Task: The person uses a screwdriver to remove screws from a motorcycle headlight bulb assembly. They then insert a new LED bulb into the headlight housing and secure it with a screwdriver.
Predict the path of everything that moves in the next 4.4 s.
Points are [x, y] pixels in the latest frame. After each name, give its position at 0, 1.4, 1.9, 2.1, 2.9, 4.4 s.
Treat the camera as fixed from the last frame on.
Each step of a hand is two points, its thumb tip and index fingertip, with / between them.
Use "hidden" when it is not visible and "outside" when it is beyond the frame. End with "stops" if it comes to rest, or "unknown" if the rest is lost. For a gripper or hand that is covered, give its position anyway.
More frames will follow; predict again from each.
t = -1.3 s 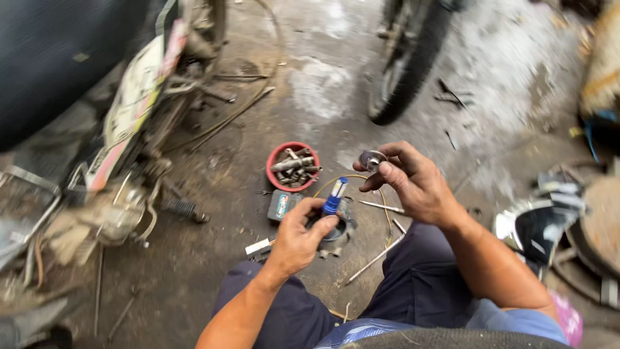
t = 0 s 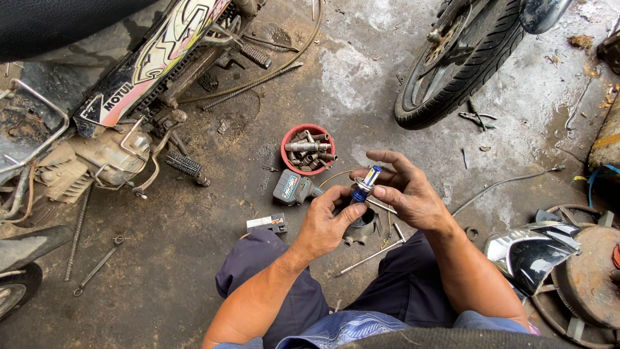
blue LED headlight bulb with black rubber boot: [361, 192] [354, 188] [346, 195] [308, 224] [262, 258] [337, 213]
metal bulb adapter ring: [363, 186] [354, 187] [346, 193] [309, 223] [262, 257] [338, 211]
left hand: [364, 206]/[361, 197] [359, 196]/[355, 200] [344, 208]/[339, 210] [314, 237]/[305, 234] [268, 269]/[257, 271] [340, 223]/[336, 214]
right hand: [376, 193]/[369, 156] [362, 186]/[349, 181] [354, 195]/[339, 188] [315, 221]/[295, 213] [275, 253]/[251, 255] [419, 250]/[418, 250]

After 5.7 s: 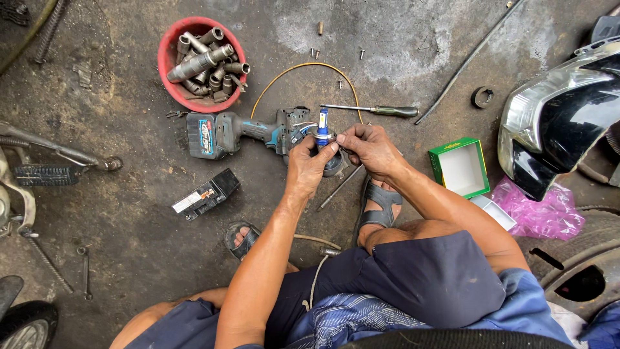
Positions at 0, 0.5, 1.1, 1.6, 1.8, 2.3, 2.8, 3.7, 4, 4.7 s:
blue LED headlight bulb with black rubber boot: [323, 139] [316, 141] [287, 138] [287, 132] [288, 133] [289, 135] [292, 128] [305, 127] [310, 129] [313, 129]
metal bulb adapter ring: [324, 137] [316, 140] [284, 132] [286, 130] [287, 131] [288, 133] [291, 127] [305, 125] [310, 127] [313, 128]
long screwdriver with dark green handle: [373, 110] [373, 110] [376, 121] [368, 150] [370, 150] [365, 156] [369, 165] [374, 168] [374, 176] [375, 176]
left hand: [337, 144]/[331, 141] [330, 145]/[323, 145] [301, 138]/[300, 135] [304, 136]/[303, 132] [308, 137]/[305, 132] [309, 138]/[306, 133] [311, 133]/[308, 131] [319, 136]/[310, 135] [323, 139]/[313, 137] [325, 140]/[316, 137]
right hand: [338, 138]/[342, 144] [331, 138]/[338, 147] [361, 125]/[360, 120] [344, 148]/[342, 142] [344, 148]/[341, 144] [343, 148]/[343, 151] [339, 153]/[316, 131] [342, 148]/[319, 130] [342, 152]/[324, 134] [344, 154]/[327, 135]

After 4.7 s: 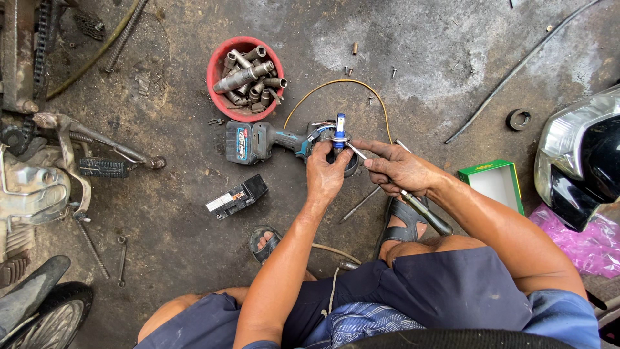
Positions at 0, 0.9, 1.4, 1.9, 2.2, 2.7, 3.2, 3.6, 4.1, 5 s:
blue LED headlight bulb with black rubber boot: [339, 140] [341, 140] [348, 141] [351, 142] [353, 141] [357, 143] [362, 156] [364, 166] [367, 164] [352, 132]
metal bulb adapter ring: [339, 139] [341, 139] [348, 141] [351, 141] [353, 140] [358, 142] [363, 154] [365, 165] [368, 163] [352, 132]
long screwdriver with dark green handle: [397, 188] [400, 189] [413, 185] [413, 175] [416, 174] [423, 175] [425, 193] [422, 205] [420, 206] [403, 162]
left hand: [350, 151]/[342, 147] [351, 152]/[342, 147] [354, 153]/[345, 146] [356, 154]/[349, 147] [357, 156]/[350, 149] [360, 159]/[352, 153] [361, 170]/[356, 167] [364, 180]/[357, 176] [365, 178]/[359, 175] [351, 140]/[347, 148]
right hand: [367, 164]/[352, 145] [369, 164]/[353, 146] [373, 164]/[368, 169] [375, 158]/[382, 173] [375, 160]/[388, 161] [377, 157]/[393, 164] [376, 173]/[392, 179] [375, 174]/[388, 188] [378, 172]/[382, 191] [372, 148]/[378, 155]

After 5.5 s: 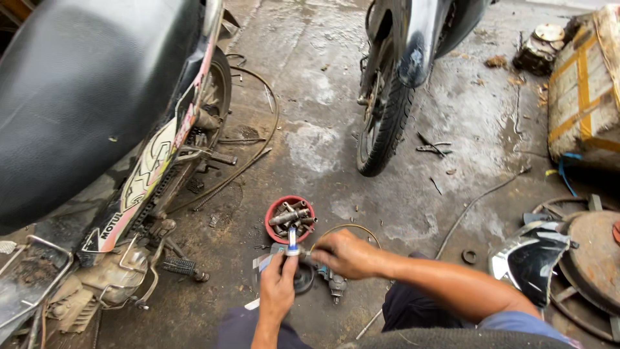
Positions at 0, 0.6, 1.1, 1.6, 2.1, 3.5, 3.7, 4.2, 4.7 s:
blue LED headlight bulb with black rubber boot: [293, 252] [248, 276] [255, 281] [255, 279] [255, 278] [255, 276] stops
metal bulb adapter ring: [293, 252] [272, 267] [254, 280] [255, 278] [255, 278] [255, 276] stops
long screwdriver with dark green handle: [341, 265] [353, 314] [337, 269] [332, 272] [333, 270] [334, 269] [333, 269] [319, 264] [320, 264]
left hand: [294, 255]/[301, 252] [252, 292]/[256, 280] [251, 286]/[265, 276] [252, 285]/[267, 279] [252, 283]/[267, 276] [253, 281]/[270, 280] stops
right hand: [313, 253]/[324, 259] [364, 332]/[357, 323] [363, 279]/[348, 259] [356, 279]/[341, 262] [356, 279]/[342, 261] [357, 279]/[343, 261] [356, 276]/[341, 260] [346, 255]/[325, 254] [343, 263]/[327, 250]

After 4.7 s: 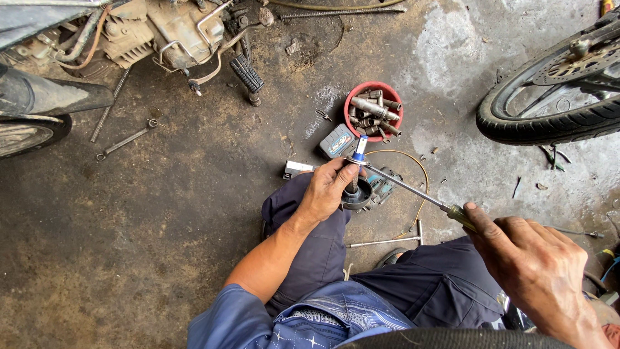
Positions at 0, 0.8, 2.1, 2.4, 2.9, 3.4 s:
right hand: [470, 226]/[471, 205] [466, 228]/[468, 208] [481, 221]/[456, 204] [484, 223]/[459, 205] [479, 222]/[460, 206] [472, 226]/[469, 207]

